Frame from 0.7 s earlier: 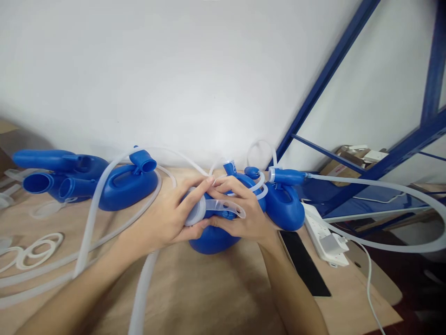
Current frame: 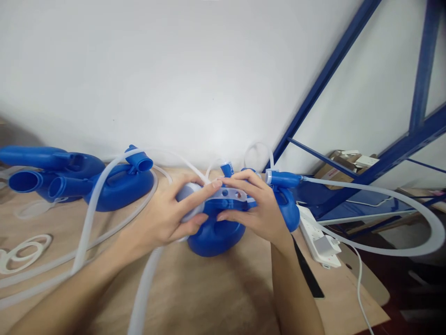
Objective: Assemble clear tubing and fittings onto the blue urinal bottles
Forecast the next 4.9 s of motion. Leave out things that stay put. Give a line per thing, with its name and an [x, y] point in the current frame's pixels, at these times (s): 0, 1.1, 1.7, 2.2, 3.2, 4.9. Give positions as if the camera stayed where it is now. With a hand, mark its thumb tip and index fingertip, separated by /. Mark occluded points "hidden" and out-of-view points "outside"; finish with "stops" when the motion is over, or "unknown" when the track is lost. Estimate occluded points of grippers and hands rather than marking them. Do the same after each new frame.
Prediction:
blue urinal bottle: [215, 237] [215, 237] [215, 237] [215, 237] [215, 237] [232, 246]
blue receiver cup: [217, 203] [193, 199] [197, 197] [198, 196] [199, 195] [206, 193]
clear lid with strap: [190, 200] [177, 204] [184, 206] [184, 210] [187, 212] [198, 220]
clear corrugated tube with fittings: [105, 175] [105, 175] [105, 175] [105, 175] [105, 175] [106, 126]
left hand: [205, 213]/[223, 182] [190, 198]/[194, 203] [193, 200]/[205, 198] [193, 204]/[203, 205] [198, 207]/[209, 204] [198, 221]/[230, 227]
right hand: [218, 216]/[216, 184] [205, 208]/[205, 205] [198, 219]/[209, 209] [200, 219]/[211, 211] [204, 217]/[209, 227] [228, 221]/[229, 213]

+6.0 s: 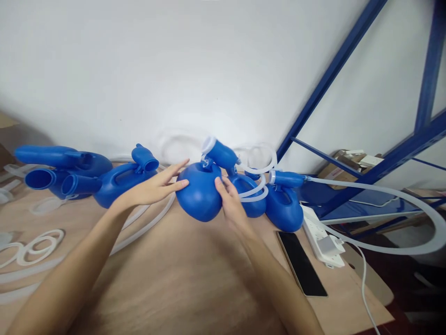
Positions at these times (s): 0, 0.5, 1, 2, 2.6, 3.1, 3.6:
blue urinal bottle: [201, 193] [196, 191] [199, 188] [203, 180] stops
blue receiver cup: [222, 154] [208, 163] [204, 159] stops
clear lid with strap: [208, 146] [195, 160] [190, 158] stops
clear corrugated tube with fittings: [254, 160] [248, 145] stops
blue urinal bottle: [122, 183] [122, 183] [124, 184] [193, 239] [201, 228] stops
blue receiver cup: [145, 158] [145, 158] [143, 159] [194, 222] [198, 199] [197, 203] [209, 202]
left hand: [188, 179]/[188, 159] [170, 177]/[167, 170] [127, 167]/[121, 164] [186, 208]/[190, 211] [130, 193]/[127, 193] unknown
right hand: [217, 175]/[213, 175] [198, 195]/[205, 180] [207, 189]/[211, 176] [196, 238]/[189, 203] [207, 210]/[192, 194] [199, 220]/[192, 196] [199, 211]/[200, 194]

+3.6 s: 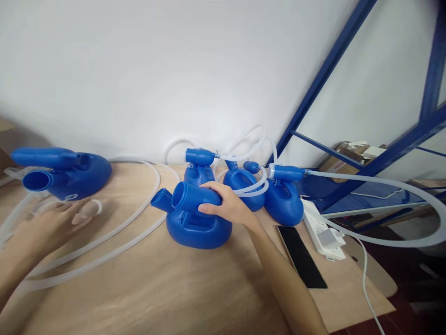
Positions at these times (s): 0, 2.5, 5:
blue receiver cup: [196, 197] [234, 196] [213, 198]
large white ring: hidden [225, 184] [205, 181]
small white ring: hidden [78, 222] [157, 203]
right hand: [194, 208]/[196, 191] [238, 193]/[226, 194] [220, 187]/[205, 188]

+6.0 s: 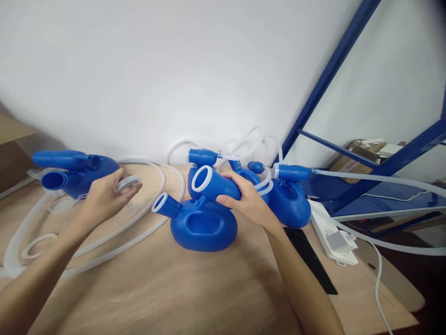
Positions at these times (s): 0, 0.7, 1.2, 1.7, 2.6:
blue receiver cup: [216, 186] [209, 201] [216, 203] [215, 193] [223, 182]
large white ring: [202, 179] [189, 195] [194, 196] [196, 187] [206, 170]
clear lid with strap: [128, 184] [185, 195] [190, 196] [194, 187] [205, 168]
left hand: [144, 182]/[128, 186] [173, 193]/[203, 172] [192, 201]/[198, 167] [193, 177]/[198, 165] [202, 194]/[200, 193]
right hand: [213, 196]/[215, 178] [198, 214]/[208, 186] [201, 216]/[213, 184] [204, 202]/[218, 178] [214, 188]/[225, 171]

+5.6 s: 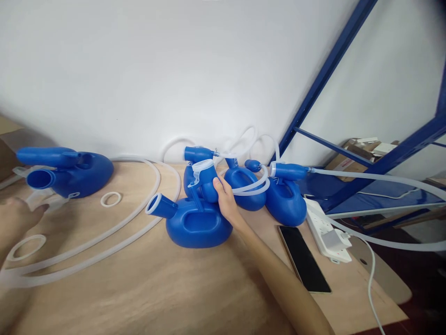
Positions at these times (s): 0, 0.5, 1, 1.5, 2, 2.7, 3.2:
clear corrugated tube with fittings: [105, 253] [114, 279] [120, 296] [125, 300] [132, 292] [109, 313] [105, 308]
right hand: [214, 176]/[207, 180] [199, 189]/[207, 176] [199, 187]/[207, 177] [201, 186]/[206, 176] [201, 191]/[205, 182] stops

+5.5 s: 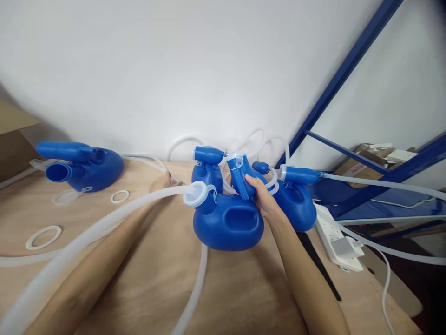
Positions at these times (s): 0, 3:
blue urinal bottle: [228, 224] [229, 239]
blue receiver cup: [243, 176] [234, 211]
clear lid with strap: [236, 156] [209, 203]
clear corrugated tube with fittings: [94, 233] [107, 253]
left hand: [180, 184]/[176, 179] [193, 186]/[207, 162]
right hand: [242, 173]/[236, 174] [227, 256]/[210, 196]

